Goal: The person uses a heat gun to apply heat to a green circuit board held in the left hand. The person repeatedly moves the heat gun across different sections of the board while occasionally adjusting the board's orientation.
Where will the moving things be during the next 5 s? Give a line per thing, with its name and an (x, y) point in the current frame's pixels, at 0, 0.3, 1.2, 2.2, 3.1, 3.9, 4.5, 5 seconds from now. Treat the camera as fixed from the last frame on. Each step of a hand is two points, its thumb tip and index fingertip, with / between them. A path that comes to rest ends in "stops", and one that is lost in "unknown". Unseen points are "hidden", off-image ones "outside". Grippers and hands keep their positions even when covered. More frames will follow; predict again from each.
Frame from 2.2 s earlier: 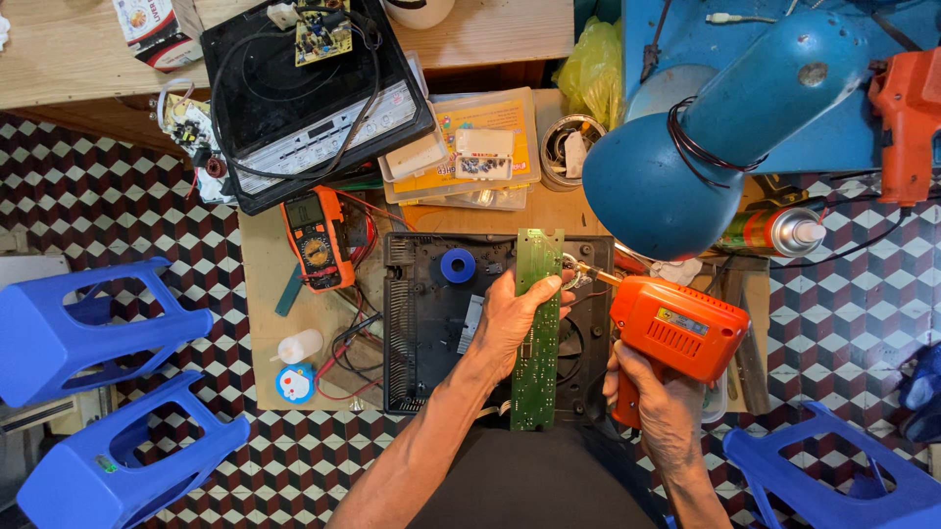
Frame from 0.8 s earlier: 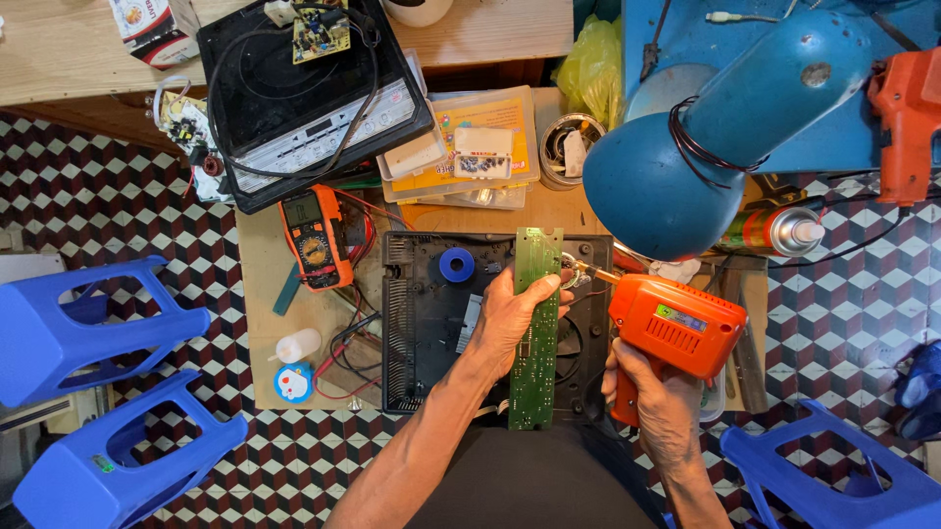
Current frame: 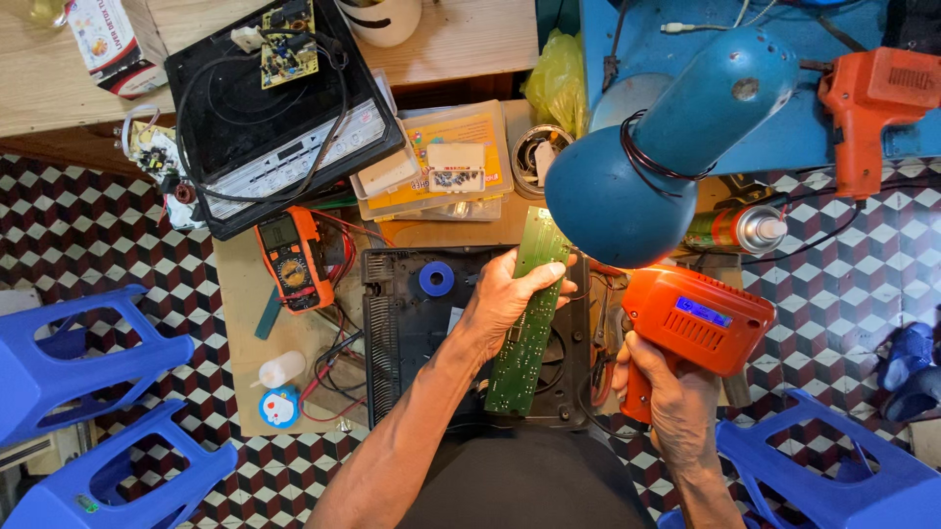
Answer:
long green circuit board: (528, 312) (538, 310) (531, 309) (505, 335) (480, 357) (528, 330) stops
orange soldering gun (heat gun): (694, 322) (707, 320) (697, 319) (687, 319) (633, 330) (702, 338) (688, 337) (687, 337)
left hand: (557, 265)/(564, 255) (569, 257)/(575, 253) (563, 260)/(568, 251) (527, 273)/(532, 264) (497, 300)/(503, 294) (554, 272)/(559, 266) stops
right hand: (635, 341)/(633, 332) (645, 340)/(642, 329) (637, 339)/(636, 329) (630, 340)/(628, 329) (594, 346)/(592, 347) (639, 353)/(639, 339) (630, 357)/(630, 345) (630, 357)/(629, 347)

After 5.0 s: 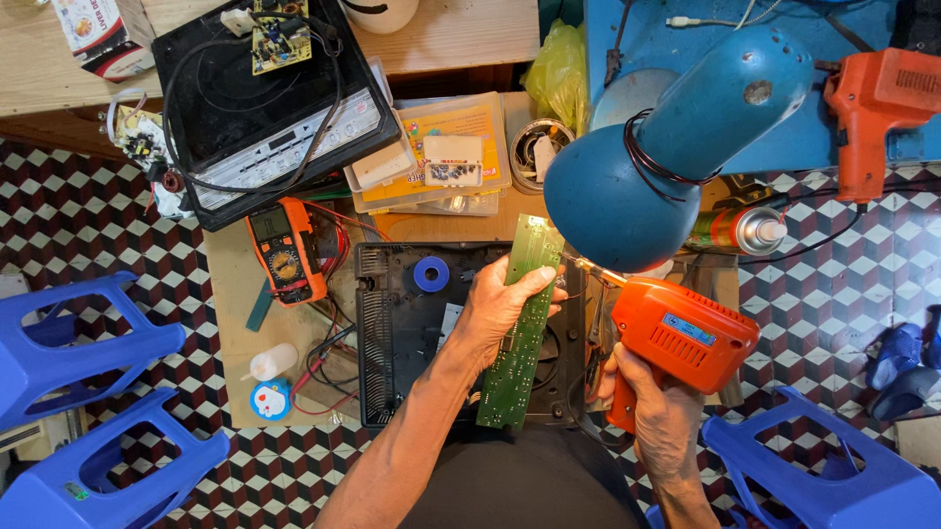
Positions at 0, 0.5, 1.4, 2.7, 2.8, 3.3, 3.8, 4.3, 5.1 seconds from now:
long green circuit board: (520, 322) (519, 322) (519, 323) (518, 323) (517, 325) (516, 324) (515, 326) (469, 295) (476, 290)
orange soldering gun (heat gun): (682, 335) (681, 334) (680, 332) (680, 333) (680, 333) (679, 331) (684, 335) (706, 343) (701, 346)
left hand: (549, 268)/(553, 262) (547, 269)/(552, 260) (548, 269)/(554, 261) (545, 269)/(551, 261) (545, 269)/(551, 261) (546, 270)/(552, 262) (543, 268)/(548, 261) (509, 275)/(511, 254) (517, 272)/(519, 256)
right hand: (625, 354)/(624, 344) (622, 352)/(621, 342) (621, 351)/(620, 340) (622, 351)/(620, 342) (622, 352)/(620, 344) (619, 351)/(615, 349) (626, 353)/(622, 340) (648, 353)/(648, 337) (644, 358)/(644, 342)

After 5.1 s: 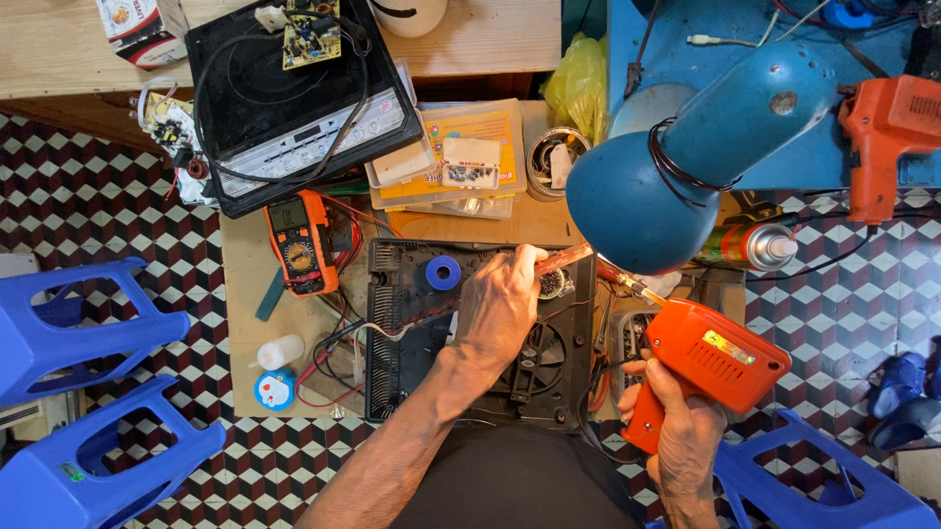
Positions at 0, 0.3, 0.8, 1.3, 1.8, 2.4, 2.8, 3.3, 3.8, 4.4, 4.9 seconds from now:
long green circuit board: (493, 289) (494, 293) (531, 329) (530, 324) (529, 322) (529, 325) (497, 324) (490, 338) (525, 334) (546, 323) (544, 320)
orange soldering gun (heat gun): (712, 357) (702, 357) (689, 341) (690, 339) (687, 339) (686, 339) (676, 340) (634, 335) (685, 352) (698, 347) (694, 344)
left hand: (533, 274)/(537, 259) (536, 275)/(538, 261) (559, 273)/(560, 263) (560, 272)/(558, 262) (559, 270)/(558, 259) (558, 272)/(558, 263) (518, 271)/(515, 257) (503, 285)/(505, 276) (546, 280)/(552, 274) (569, 270)/(577, 261) (566, 270)/(573, 259)
right hand: (655, 367)/(655, 351) (645, 369)/(644, 352) (630, 357)/(624, 355) (626, 355)/(622, 359) (625, 357)/(618, 361) (622, 355)/(614, 363) (621, 356)/(614, 351) (595, 354)/(594, 358) (626, 361)/(618, 361) (637, 361)/(638, 347) (631, 358)/(631, 350)

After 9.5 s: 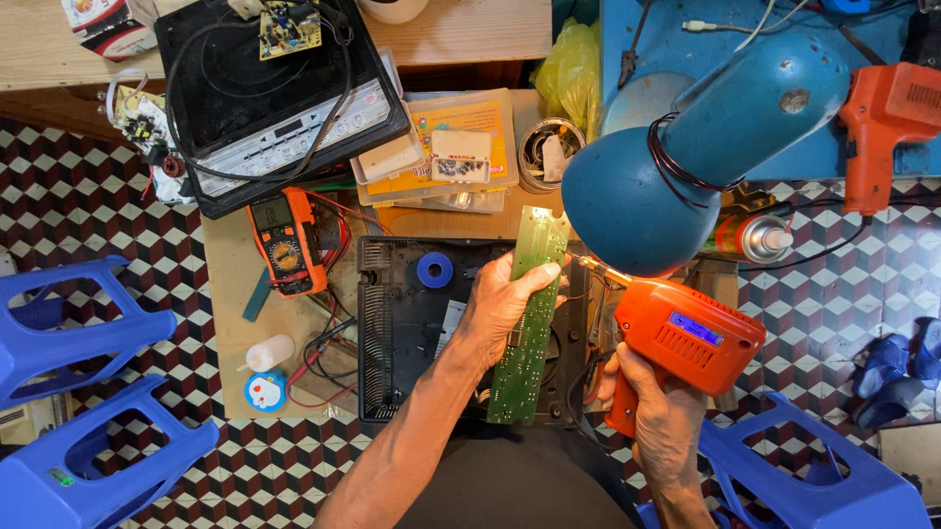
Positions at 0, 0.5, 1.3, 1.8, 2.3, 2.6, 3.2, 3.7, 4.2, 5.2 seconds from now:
long green circuit board: (528, 316) (527, 315) (484, 284) (503, 283) (510, 293) (516, 304) (534, 306) (534, 295) (536, 297) (494, 288)
orange soldering gun (heat gun): (687, 335) (696, 335) (711, 350) (716, 358) (729, 379) (734, 385) (736, 390) (734, 381) (731, 375) (725, 369)
left hand: (553, 266)/(562, 257) (553, 269)/(560, 255) (527, 269)/(537, 226) (556, 274)/(567, 232) (565, 290)/(585, 252) (576, 297)/(591, 267) (573, 313)/(586, 295) (562, 305)/(576, 287) (558, 309)/(568, 285) (522, 297)/(501, 277)
right hand: (626, 352)/(623, 344) (635, 349)/(635, 330) (653, 360)/(650, 342) (657, 368)/(659, 346) (668, 388)/(664, 371) (672, 393)/(668, 375) (676, 396)/(669, 378) (675, 387)/(670, 369) (674, 385)/(668, 366) (671, 380)/(662, 362)

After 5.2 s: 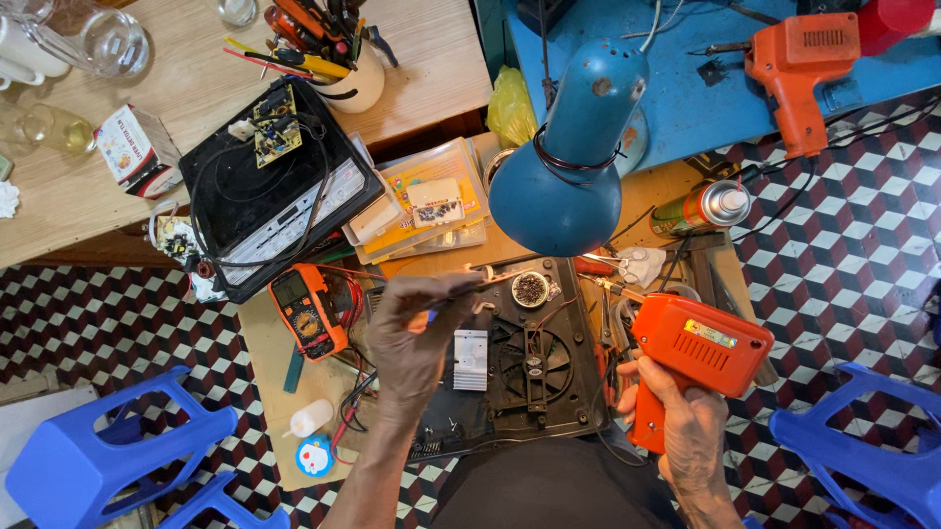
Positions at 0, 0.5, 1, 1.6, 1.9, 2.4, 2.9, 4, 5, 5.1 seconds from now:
long green circuit board: (441, 298) (478, 339) (480, 335) (504, 338) (501, 339) (508, 352) (508, 350) (506, 348) stops
orange soldering gun (heat gun): (700, 345) (690, 348) (689, 344) (663, 328) (652, 324) (644, 327) (640, 326) stops
left hand: (468, 303)/(444, 288) (453, 267)/(472, 252) (469, 261)/(496, 250) (504, 274)/(518, 273) (500, 276)/(512, 280) (511, 291)/(516, 287) stops
right hand: (649, 366)/(642, 351) (640, 367)/(631, 359) (642, 361)/(633, 357) (615, 351)/(612, 339) (602, 352)/(598, 348) (596, 356)/(591, 354) (593, 355)/(591, 356) stops

